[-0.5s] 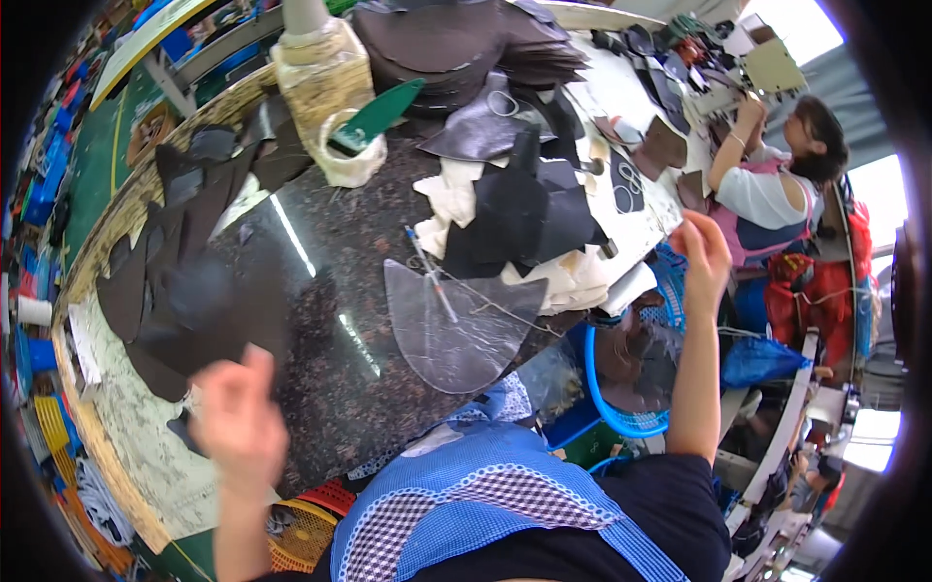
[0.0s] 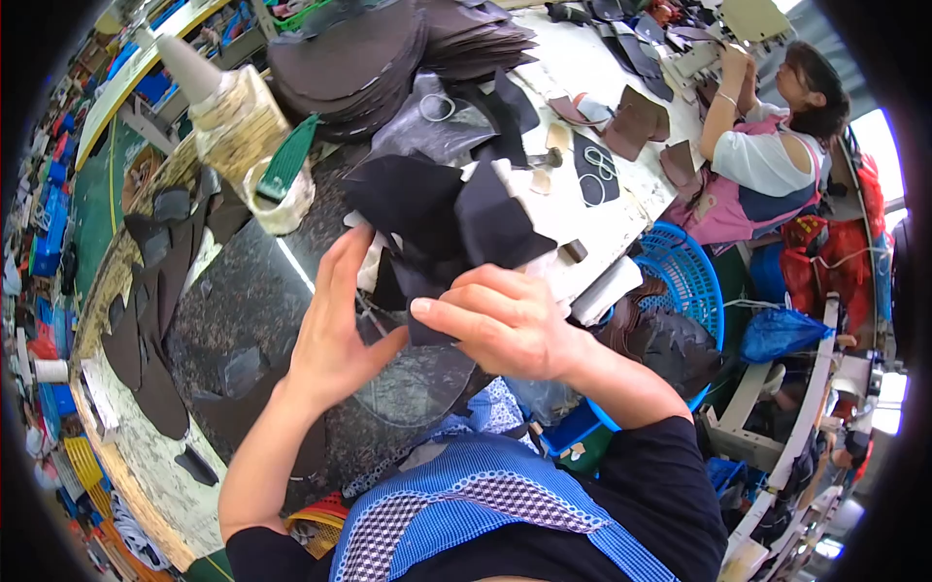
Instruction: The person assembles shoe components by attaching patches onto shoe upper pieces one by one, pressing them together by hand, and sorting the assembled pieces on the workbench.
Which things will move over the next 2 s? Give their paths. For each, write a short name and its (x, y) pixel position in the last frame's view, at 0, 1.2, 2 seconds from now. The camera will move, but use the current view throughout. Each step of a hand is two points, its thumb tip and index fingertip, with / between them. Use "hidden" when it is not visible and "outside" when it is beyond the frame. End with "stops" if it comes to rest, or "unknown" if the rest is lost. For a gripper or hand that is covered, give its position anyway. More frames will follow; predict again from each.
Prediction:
stack of black fabric patches: (441, 226) (467, 228) (467, 228)
left hand: (401, 331)/(369, 233) (406, 223)/(384, 179) (418, 262)/(392, 199)
right hand: (461, 313)/(431, 282) (581, 42)/(591, 36) (568, 41)/(587, 13)

